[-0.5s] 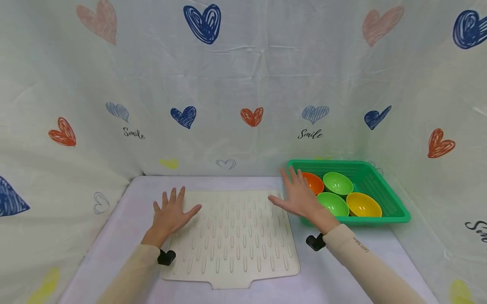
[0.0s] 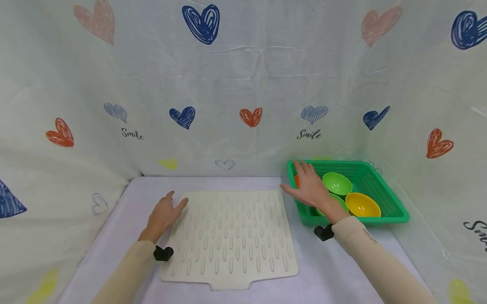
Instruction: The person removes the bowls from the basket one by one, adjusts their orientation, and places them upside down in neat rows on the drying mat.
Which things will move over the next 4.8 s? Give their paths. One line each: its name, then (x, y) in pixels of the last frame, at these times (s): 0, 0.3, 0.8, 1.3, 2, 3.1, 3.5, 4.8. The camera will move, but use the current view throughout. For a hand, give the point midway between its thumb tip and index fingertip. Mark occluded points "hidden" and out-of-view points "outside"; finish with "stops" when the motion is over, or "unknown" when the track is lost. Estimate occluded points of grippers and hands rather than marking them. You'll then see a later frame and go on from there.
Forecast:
left hand: (175, 197) (175, 200) (172, 209) unknown
right hand: (288, 173) (296, 167) (307, 161) (313, 160) (314, 167) (307, 176) (303, 179) (307, 177)

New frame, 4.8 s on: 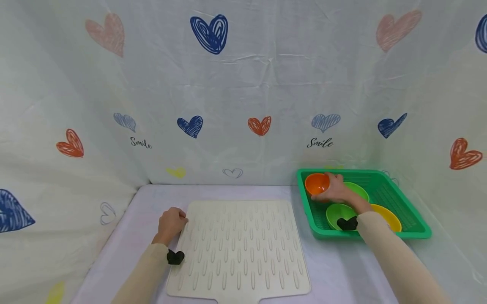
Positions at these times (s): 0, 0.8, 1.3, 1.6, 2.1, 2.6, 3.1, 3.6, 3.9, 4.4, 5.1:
orange bowl: (318, 185) (321, 181) (311, 185) (303, 187) (298, 191) (285, 200) (283, 203) (273, 205) (267, 211) (258, 217) (253, 222)
left hand: (181, 221) (180, 222) (180, 222) (182, 223) (181, 223) (181, 223) (181, 223) (180, 224) (180, 223) (191, 207) (239, 221)
right hand: (318, 186) (322, 180) (311, 184) (304, 187) (296, 193) (284, 200) (280, 202) (271, 206) (264, 211) (255, 218) (249, 223)

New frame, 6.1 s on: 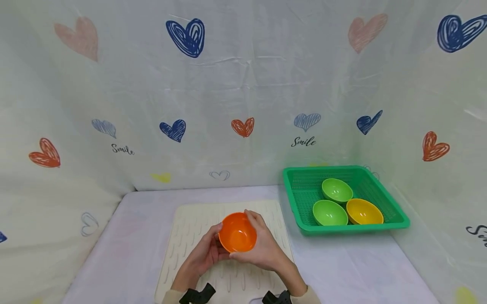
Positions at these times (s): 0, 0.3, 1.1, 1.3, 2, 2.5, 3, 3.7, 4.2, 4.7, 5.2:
orange bowl: (237, 232) (238, 235) (237, 232) (237, 230) (239, 228) (237, 219) (239, 222) (243, 228) (242, 227) (237, 229) (222, 234)
left hand: (226, 230) (227, 233) (225, 227) (225, 224) (225, 225) (229, 223) (233, 233) (238, 243) (232, 232) (228, 232) (213, 235)
right hand: (234, 232) (234, 235) (234, 233) (234, 231) (236, 225) (250, 215) (250, 216) (242, 225) (243, 225) (239, 229) (226, 231)

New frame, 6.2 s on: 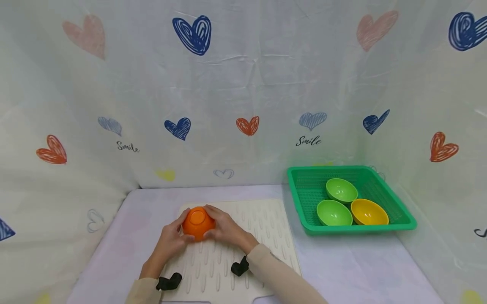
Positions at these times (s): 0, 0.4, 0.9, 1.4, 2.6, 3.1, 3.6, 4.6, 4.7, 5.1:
left hand: (187, 224) (184, 224) (183, 223) (182, 222) (169, 233) (171, 238) stops
right hand: (199, 223) (197, 221) (196, 220) (195, 220) (196, 220) (202, 206) (248, 162) (335, 168) (336, 171) (338, 182)

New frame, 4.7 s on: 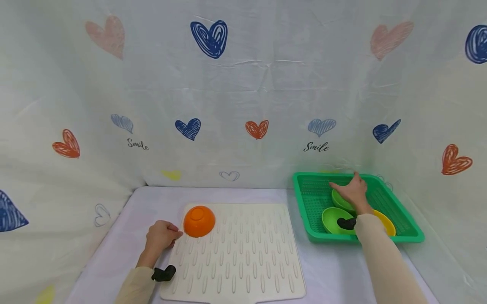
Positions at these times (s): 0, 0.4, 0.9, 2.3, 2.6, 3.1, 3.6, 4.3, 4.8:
green bowl: (345, 198) (345, 198) (345, 197) (333, 185) (317, 189) (290, 197) (275, 204) (260, 210) (255, 212)
right hand: (344, 178) (345, 189) (346, 195) (333, 185) (317, 187) (289, 196) (271, 203) (256, 210) (250, 212)

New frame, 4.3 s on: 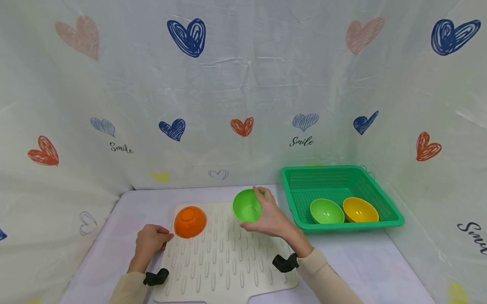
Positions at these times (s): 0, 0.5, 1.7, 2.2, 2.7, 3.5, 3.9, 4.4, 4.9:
green bowl: (248, 207) (242, 209) (239, 212) (236, 213) (234, 214) (230, 217) (230, 218) (231, 216) (230, 214)
left hand: (165, 240) (165, 240) (159, 228) (158, 203) (193, 201) (220, 216) stops
right hand: (245, 207) (238, 209) (235, 212) (232, 213) (230, 214) (227, 217) (227, 217) (227, 212) (230, 204)

